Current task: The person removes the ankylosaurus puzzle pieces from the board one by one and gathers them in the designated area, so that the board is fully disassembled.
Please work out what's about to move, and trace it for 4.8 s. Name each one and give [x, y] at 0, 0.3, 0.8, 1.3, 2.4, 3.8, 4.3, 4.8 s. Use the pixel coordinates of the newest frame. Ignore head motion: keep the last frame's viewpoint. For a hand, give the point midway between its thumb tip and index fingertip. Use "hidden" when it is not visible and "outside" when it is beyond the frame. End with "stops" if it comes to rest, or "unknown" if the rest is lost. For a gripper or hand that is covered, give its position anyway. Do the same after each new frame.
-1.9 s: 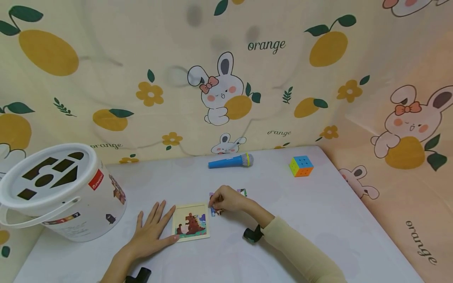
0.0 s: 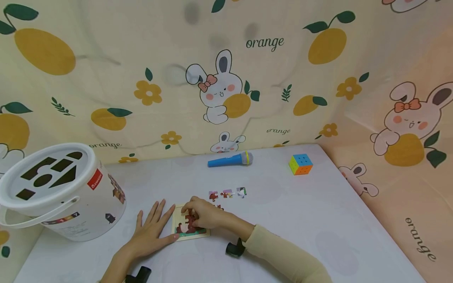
brown center puzzle piece: [190, 218] [190, 217] [191, 215] [192, 214] [200, 211] [232, 209] stops
right hand: [191, 219] [192, 219] [190, 220] [191, 220] [200, 208] [234, 204] stops

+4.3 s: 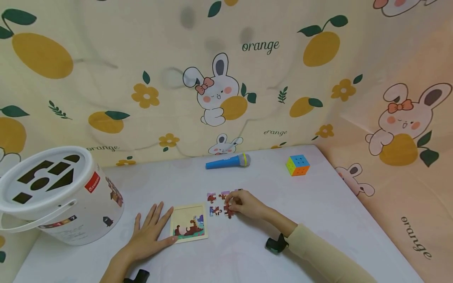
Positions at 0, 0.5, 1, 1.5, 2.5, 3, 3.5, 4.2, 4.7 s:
right hand: [231, 205] [231, 204] [231, 203] [228, 203] [200, 215] [199, 220] stops

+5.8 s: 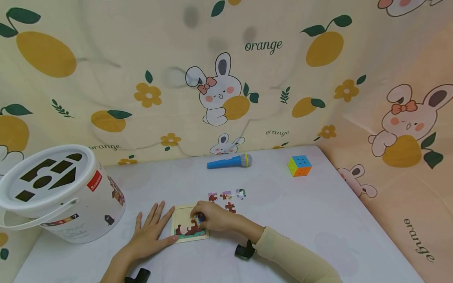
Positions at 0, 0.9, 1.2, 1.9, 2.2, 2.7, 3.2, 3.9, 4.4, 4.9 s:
blue and purple edge puzzle piece: [200, 219] [199, 219] [198, 219] [197, 218] [196, 218] [201, 212] [218, 203] [241, 203] [244, 206] [244, 207]
right hand: [199, 221] [198, 218] [198, 218] [198, 216] [198, 215] [204, 208] [221, 200] [243, 200] [246, 203] [246, 203]

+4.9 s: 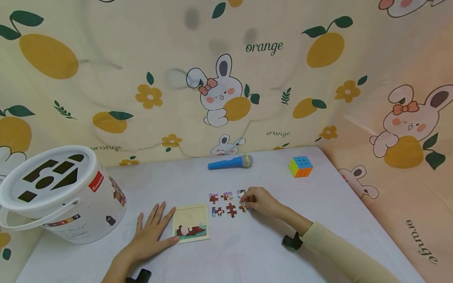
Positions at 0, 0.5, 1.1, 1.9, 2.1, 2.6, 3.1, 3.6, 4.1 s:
right hand: [246, 204] [246, 203] [200, 217] [185, 226] [184, 226] [182, 229] [182, 231] stops

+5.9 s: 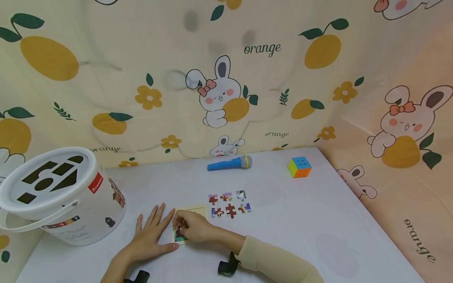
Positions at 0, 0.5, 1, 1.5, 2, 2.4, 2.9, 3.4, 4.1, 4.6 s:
brown and green corner puzzle piece: [179, 234] [179, 234] [179, 234] [185, 226] [196, 220] [205, 218] [215, 217] [217, 228] [217, 230] [217, 232]
right hand: [183, 228] [183, 229] [183, 231] [189, 220] [201, 211] [211, 211] [220, 213] [220, 221] [220, 226] [214, 222]

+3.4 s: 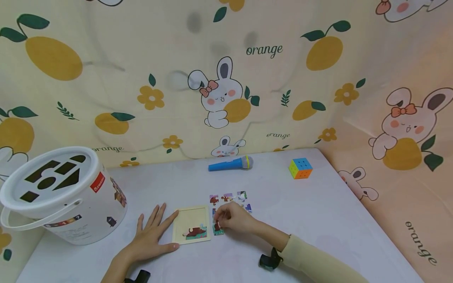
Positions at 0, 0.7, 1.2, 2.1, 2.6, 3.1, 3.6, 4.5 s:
right hand: [221, 222] [221, 226] [215, 222] [191, 234] [192, 238] [192, 238] [191, 235] [194, 230]

